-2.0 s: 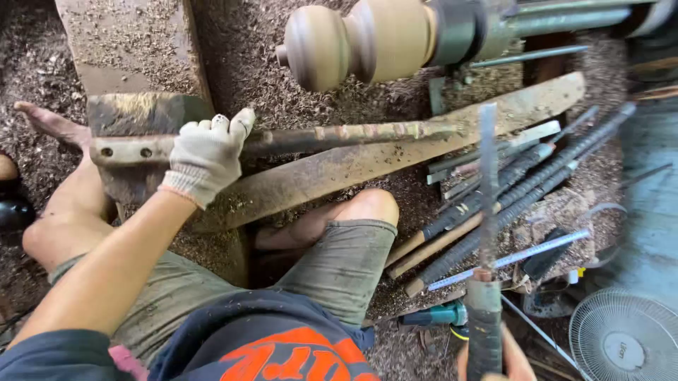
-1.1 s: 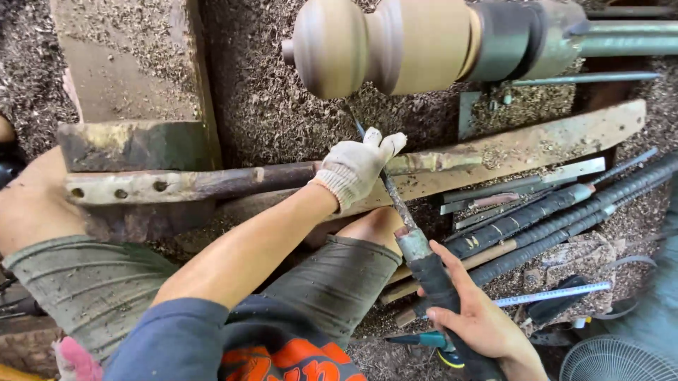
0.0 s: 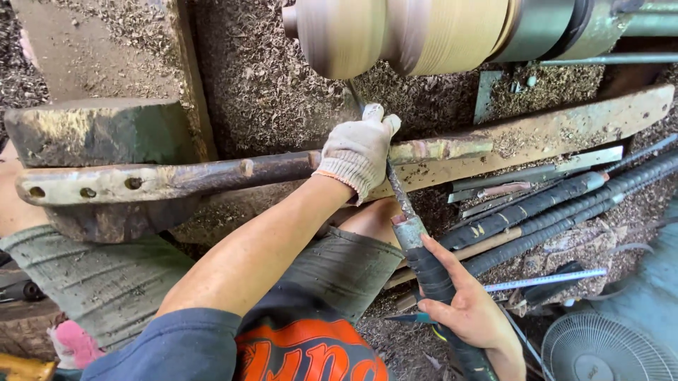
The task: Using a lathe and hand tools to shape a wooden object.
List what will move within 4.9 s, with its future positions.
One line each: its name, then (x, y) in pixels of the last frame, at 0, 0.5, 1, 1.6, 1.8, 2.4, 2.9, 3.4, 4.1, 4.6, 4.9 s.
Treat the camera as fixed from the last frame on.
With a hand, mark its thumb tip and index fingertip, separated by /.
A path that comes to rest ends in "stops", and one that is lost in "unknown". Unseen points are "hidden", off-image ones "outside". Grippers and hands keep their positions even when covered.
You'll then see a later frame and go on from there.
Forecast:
long turning chisel with black wrapped handle: (410, 235) (397, 238) (421, 224) (414, 226) (406, 229) (433, 222) (435, 221) (421, 228) (409, 234) (403, 233) (427, 223)
left hand: (376, 150)/(388, 132) (374, 151)/(390, 131) (379, 140)/(384, 125) (380, 143)/(389, 126) (378, 148)/(390, 125) (380, 134)/(393, 116) (376, 149)/(385, 125) (375, 149)/(387, 127) (373, 155)/(385, 128) (374, 146)/(384, 124) (376, 149)/(387, 123)
right hand: (420, 310)/(424, 242) (399, 313)/(410, 245) (440, 296)/(434, 230) (427, 301)/(427, 235) (411, 305)/(416, 241) (457, 296)/(445, 224) (463, 294)/(448, 228) (438, 306)/(434, 242) (417, 312)/(421, 248) (408, 308)/(414, 244) (448, 299)/(437, 232)

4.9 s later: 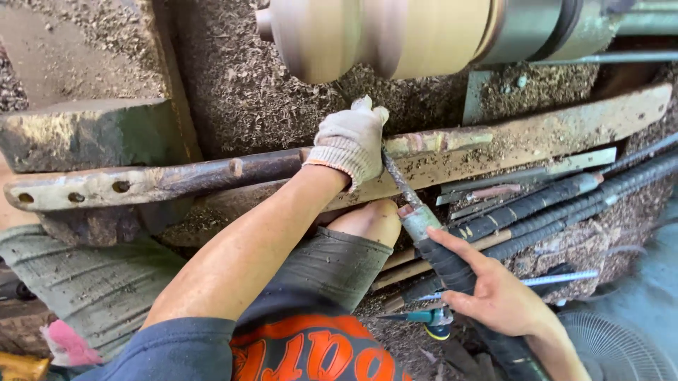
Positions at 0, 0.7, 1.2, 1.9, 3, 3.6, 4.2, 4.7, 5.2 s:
long turning chisel with black wrapped handle: (422, 224) (407, 232) (395, 238) (391, 237) (396, 232) (420, 220) (396, 234) stops
left hand: (368, 151)/(379, 125) (363, 160)/(377, 128) (363, 162)/(380, 130) (363, 161)/(380, 127) (363, 158)/(378, 125) (368, 150)/(375, 133) (367, 166)/(377, 139) (365, 169)/(374, 139) (367, 169)/(371, 143)
right hand: (445, 300)/(432, 233) (420, 310)/(417, 246) (402, 314)/(403, 253) (392, 312)/(398, 250) (401, 305)/(403, 244) (443, 293)/(430, 228) (402, 310)/(399, 249) (405, 309)/(399, 244) (406, 311)/(404, 251)

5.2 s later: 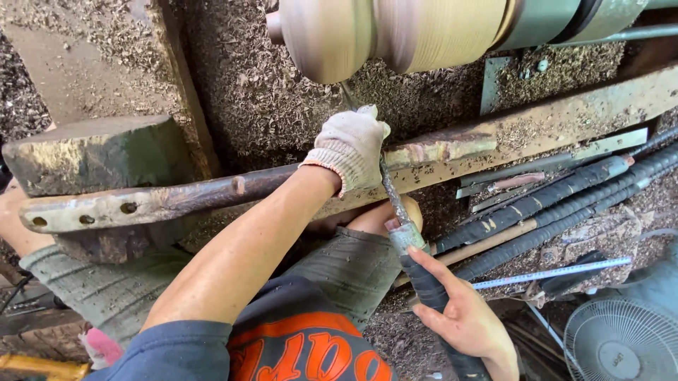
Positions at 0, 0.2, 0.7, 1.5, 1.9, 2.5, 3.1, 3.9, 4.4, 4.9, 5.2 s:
long turning chisel with black wrapped handle: (407, 238) (401, 242) (407, 238) (418, 230) (402, 236) (403, 238) (394, 242) (413, 235) (418, 232) (392, 242) (413, 244)
left hand: (374, 171)/(378, 144) (372, 176)/(376, 147) (374, 169)/(375, 145) (373, 167)/(368, 148) (371, 171)/(375, 145) (370, 171)/(378, 141) (371, 171)/(380, 141) (376, 168)/(379, 141) (377, 172)/(376, 145) (373, 175)/(381, 145) (371, 158)/(400, 111)
right hand: (418, 312)/(414, 251) (404, 314)/(403, 253) (418, 310)/(416, 251) (438, 301)/(427, 240) (409, 310)/(409, 250) (410, 311)/(409, 251) (397, 313)/(396, 249) (429, 307)/(420, 244) (435, 304)/(427, 244) (391, 314)/(395, 254) (418, 318)/(426, 248)

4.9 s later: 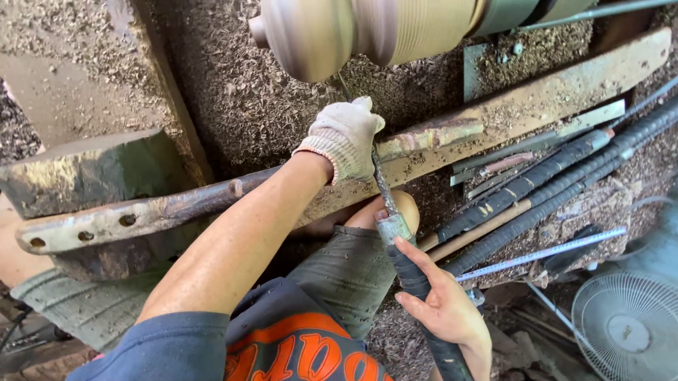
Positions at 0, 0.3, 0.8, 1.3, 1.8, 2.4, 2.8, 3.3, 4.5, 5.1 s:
long turning chisel with black wrapped handle: (394, 231) (414, 230) (445, 209) (435, 215) (428, 221) (419, 223) (409, 223) (416, 217) (435, 234) (420, 224)
left hand: (368, 168)/(373, 137) (365, 152)/(387, 103) (382, 150)/(377, 135) (382, 152)/(374, 132) (384, 156)/(370, 124) (379, 157)/(372, 135) (374, 155)/(371, 134) (377, 153)/(375, 132) (402, 47)/outside (401, 122)/(398, 114)
right hand: (401, 301)/(398, 242) (427, 302)/(427, 233) (481, 279)/(453, 221) (465, 286)/(444, 225) (450, 292)/(437, 234) (433, 297)/(426, 237) (419, 298)/(416, 238) (433, 289)/(421, 227) (460, 295)/(457, 253) (426, 317)/(435, 254)

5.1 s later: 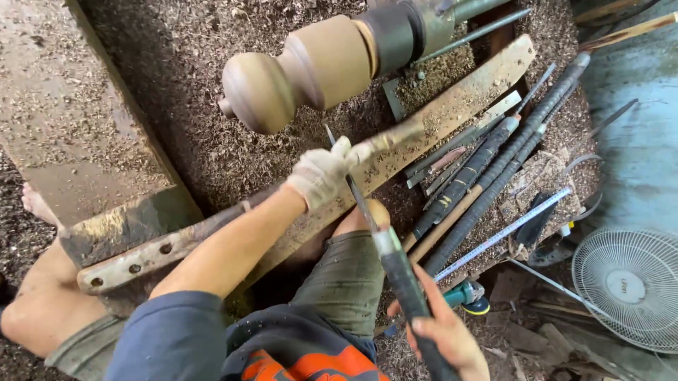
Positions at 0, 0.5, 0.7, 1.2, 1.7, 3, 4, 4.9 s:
long turning chisel with black wrapped handle: (387, 242) (369, 236) (367, 235) (364, 235) (363, 234) (369, 232) (370, 226) (370, 221)
left hand: (344, 165)/(341, 159) (335, 184)/(348, 157) (337, 186)/(339, 157) (325, 187)/(327, 165) (320, 196)/(335, 158) (323, 194)/(325, 168) (327, 197)/(340, 151) (327, 191)/(335, 151)
right hand: (416, 323)/(412, 264) (370, 327)/(391, 262) (367, 325)/(388, 264) (372, 327)/(387, 262) (375, 326)/(388, 259) (388, 324)/(398, 256) (391, 315)/(398, 251) (395, 310)/(401, 248)

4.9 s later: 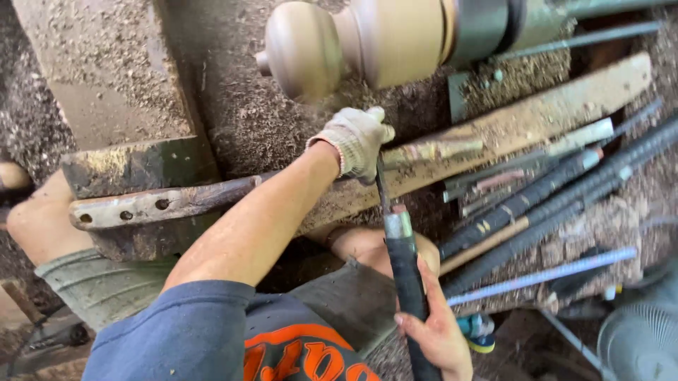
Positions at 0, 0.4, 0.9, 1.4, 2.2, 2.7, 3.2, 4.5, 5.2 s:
long turning chisel with black wrapped handle: (397, 225) (394, 232) (381, 230) (384, 230) (385, 224) (386, 224) (391, 224) (396, 223) (385, 225)
wooden tool rest bar with three holes: (268, 184) (270, 178) (269, 182) (267, 165) stops
left hand: (362, 181)/(383, 140) (380, 140)/(372, 128) (363, 158)/(374, 136) (356, 165)/(361, 148) (357, 169)/(354, 151) (355, 165)/(359, 147) (370, 161)/(380, 137) (358, 157)/(371, 131) (358, 156)/(371, 133)
right hand: (396, 323)/(419, 261) (389, 334)/(414, 266) (366, 331)/(400, 264) (370, 332)/(396, 274) (371, 326)/(393, 267) (376, 325)/(393, 271) (395, 329)/(419, 278) (424, 327)/(423, 254) (399, 334)/(404, 268)

